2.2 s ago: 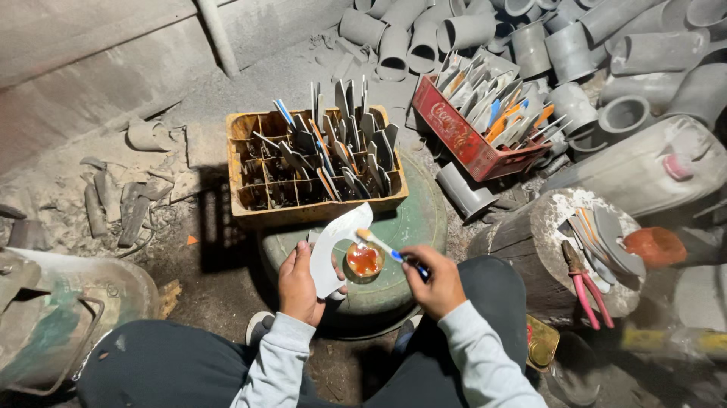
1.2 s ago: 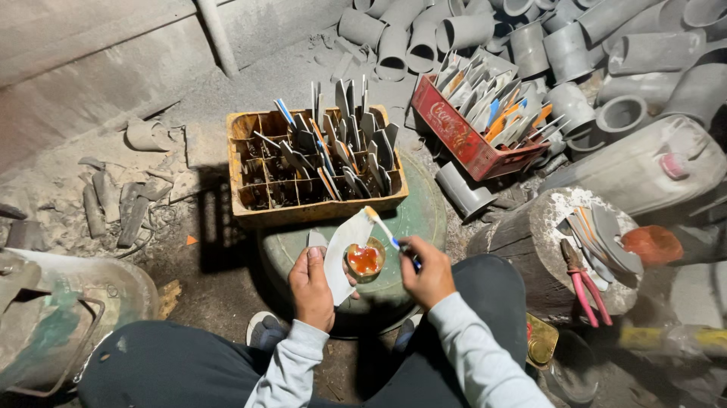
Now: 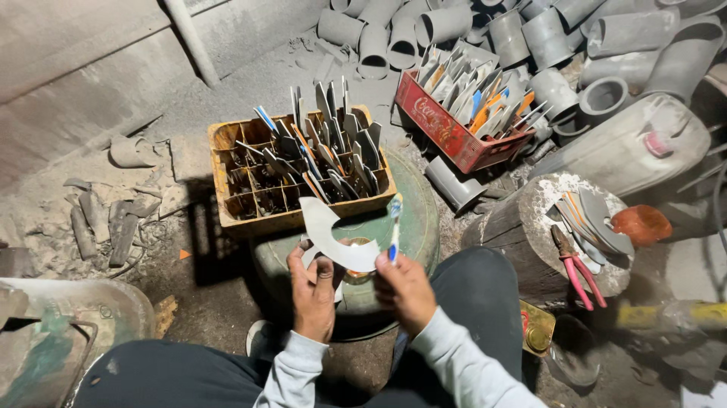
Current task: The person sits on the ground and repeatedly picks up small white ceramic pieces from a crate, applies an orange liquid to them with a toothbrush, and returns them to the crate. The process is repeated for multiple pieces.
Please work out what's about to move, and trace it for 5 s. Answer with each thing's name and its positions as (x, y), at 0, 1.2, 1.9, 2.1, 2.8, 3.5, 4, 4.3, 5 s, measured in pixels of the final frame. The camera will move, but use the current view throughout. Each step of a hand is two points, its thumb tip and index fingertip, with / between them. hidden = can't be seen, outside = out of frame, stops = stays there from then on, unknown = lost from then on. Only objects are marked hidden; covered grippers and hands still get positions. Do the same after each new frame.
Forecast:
blue and white toothbrush: (394, 240) (385, 261) (374, 272) (390, 250) (398, 254) (393, 255) (395, 251) (381, 269) (401, 250)
curved white flat piece: (327, 244) (334, 253) (339, 250) (347, 255) (358, 262) (363, 267) (360, 261) stops
left hand: (324, 260)/(315, 240) (320, 292)/(310, 261) (323, 293)/(318, 260) (325, 296)/(323, 264) (333, 298)/(335, 262) (331, 301)/(337, 267) (338, 301)/(338, 261) stops
right hand: (383, 260)/(381, 273) (403, 276)/(401, 260) (398, 279)/(396, 270) (404, 260)/(402, 251) (415, 262)/(411, 252) (417, 251)/(413, 241) (415, 264)/(411, 252) (403, 281)/(399, 267) (418, 258)/(416, 247)

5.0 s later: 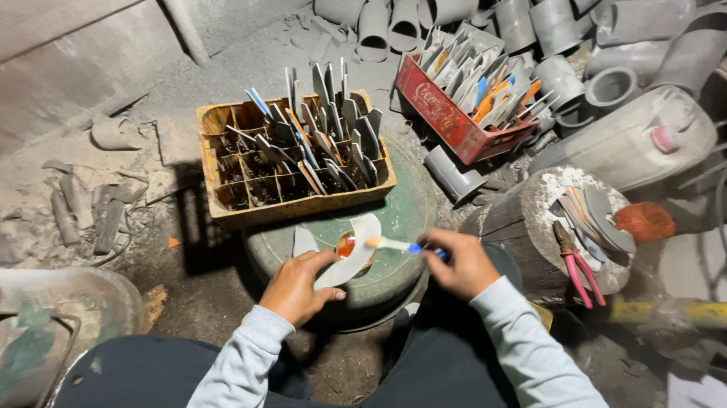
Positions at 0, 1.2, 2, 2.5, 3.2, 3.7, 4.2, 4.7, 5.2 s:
blue and white toothbrush: (406, 246) (390, 225) (382, 243) (374, 249) (385, 263) (390, 255) (394, 248) (394, 256) (397, 251)
curved white flat piece: (304, 241) (304, 241) (304, 241) (306, 255) (302, 260) (315, 262) (296, 261) (334, 264) (314, 263)
left hand: (342, 297)/(337, 258) (267, 153)/(262, 133) (305, 211)/(289, 208) (313, 275)/(288, 264) (283, 252)/(297, 258) (289, 251)/(312, 253) (294, 263)/(309, 257) (304, 263)/(325, 255) (301, 258)/(304, 257)
right hand: (423, 254)/(421, 243) (405, 232)/(404, 226) (400, 252)/(395, 238) (390, 253)/(385, 243) (407, 270)/(405, 262) (408, 265)/(408, 264) (409, 259)/(406, 260) (411, 266)/(411, 259) (412, 260)/(413, 256)

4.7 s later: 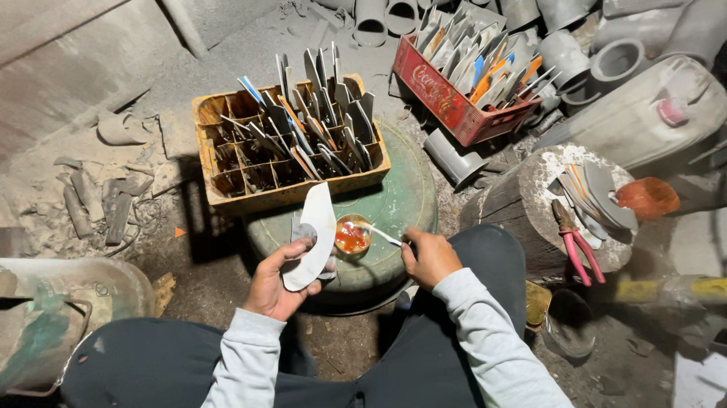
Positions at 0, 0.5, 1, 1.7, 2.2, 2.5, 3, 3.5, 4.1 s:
blue and white toothbrush: (389, 237) (391, 232) (388, 225) (371, 238) (375, 266) (409, 214) (385, 244) (406, 216) (415, 204)
curved white flat piece: (320, 238) (305, 239) (262, 223) (328, 251) (332, 252) (343, 252) (349, 261) (349, 252) (350, 252)
left hand: (298, 242)/(319, 235) (297, 239)/(301, 238) (284, 245)/(266, 235) (309, 278)/(322, 255) (315, 274)/(328, 263) (316, 278)/(331, 268) (327, 281)/(339, 273) (323, 278)/(337, 269) (321, 280)/(338, 269)
right hand: (405, 246)/(406, 240) (405, 240)/(407, 237) (404, 236)/(405, 234) (387, 254)/(381, 242) (403, 269)/(391, 257) (424, 233)/(418, 220) (410, 253)/(399, 238) (419, 229)/(416, 218) (433, 220)/(425, 207)

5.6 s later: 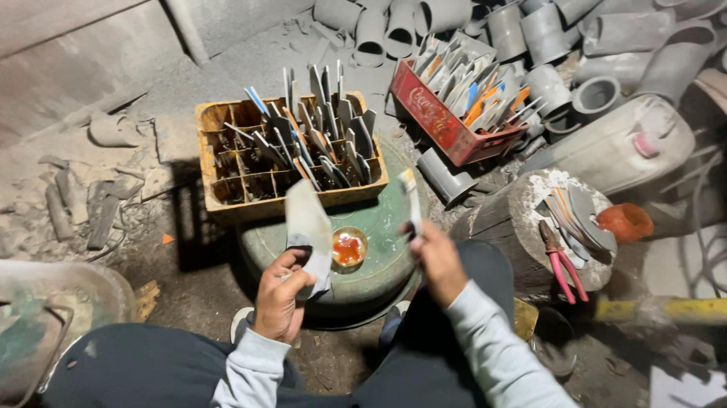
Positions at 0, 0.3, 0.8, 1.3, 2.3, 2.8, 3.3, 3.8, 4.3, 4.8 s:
blue and white toothbrush: (413, 209) (367, 254) (404, 251) (380, 214) (367, 242) (375, 266) (369, 243) (389, 227) (364, 244) (377, 230)
curved white flat piece: (314, 235) (321, 233) (358, 290) (324, 283) (306, 253) (308, 252) (327, 259) (328, 256) (322, 251) (327, 257)
left hand: (311, 275)/(315, 252) (339, 273)/(331, 247) (317, 266)/(371, 282) (307, 295)/(332, 288) (306, 270)/(313, 255) (304, 262)/(316, 253) (312, 263)/(342, 261) stops
right hand: (411, 243)/(398, 232) (351, 282)/(345, 281) (417, 283)/(407, 277) (392, 235)/(392, 230) (382, 247)/(381, 238) (397, 271)/(394, 253) (384, 254)/(382, 244) (396, 243)/(397, 231) (384, 258)/(380, 243) (397, 240)/(395, 228)

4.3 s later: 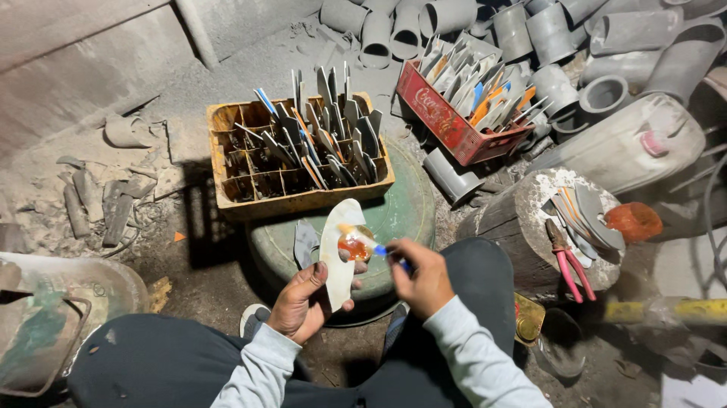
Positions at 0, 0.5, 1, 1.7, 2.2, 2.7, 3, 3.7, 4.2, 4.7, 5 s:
blue and white toothbrush: (375, 246) (387, 233) (403, 250) (405, 239) (379, 244) (393, 224) (393, 224) (384, 233) (382, 228) (375, 234) (365, 245)
curved white flat piece: (334, 252) (338, 257) (331, 249) (337, 252) (335, 254) (334, 253) (296, 218) (286, 186) (296, 191) (286, 186) (286, 186)
left hand: (321, 264)/(349, 259) (321, 268)/(351, 264) (311, 263)/(344, 254) (322, 265)/(350, 261) (321, 265)/(348, 260) (323, 276)/(350, 267) (281, 266)/(285, 241) (268, 184)/(268, 174) (279, 197)/(276, 178) (290, 238)/(282, 240) (307, 268)/(285, 262)
right hand: (394, 259)/(391, 245) (407, 242)/(406, 231) (421, 255)/(417, 244) (413, 250)/(411, 239) (397, 256)/(395, 246) (411, 234)/(409, 225) (409, 234)/(408, 228) (401, 242)/(399, 236) (400, 238)/(398, 232) (392, 243)/(391, 233) (383, 257)/(376, 243)

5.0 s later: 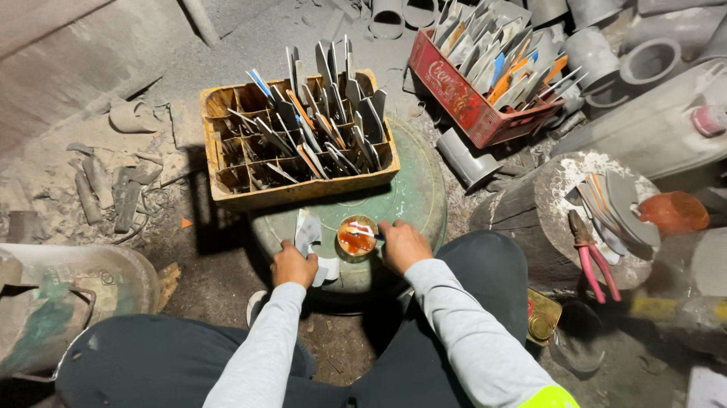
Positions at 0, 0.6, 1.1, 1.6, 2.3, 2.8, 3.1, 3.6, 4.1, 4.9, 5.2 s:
blue and white toothbrush: (370, 233) (372, 234) (385, 247) (386, 224) (386, 225) (396, 217) (403, 221) (386, 252) (369, 242) (379, 232) (387, 225)
curved grey piece with dark marks: (307, 235) (303, 246) (278, 256) (294, 244) (319, 247) (317, 242) (316, 239) (309, 239) (320, 243) (326, 246) (320, 246)
left hand: (313, 255)/(291, 248) (295, 238)/(300, 246) (259, 231)/(280, 241) (272, 227)/(298, 234) (301, 231)/(320, 235) (296, 229)/(316, 232) (295, 229)/(315, 231) (294, 225)/(314, 228) (301, 229)/(322, 233) (309, 233)/(328, 236) (298, 232)/(320, 233)
right hand: (389, 246)/(382, 231) (389, 243)/(386, 238) (408, 257)/(407, 251) (408, 241)/(403, 238) (396, 249)/(390, 236) (413, 235)/(411, 224) (417, 245)/(412, 235) (403, 259)/(397, 249) (399, 252)/(394, 238) (394, 252)/(390, 240) (405, 244)/(402, 230)

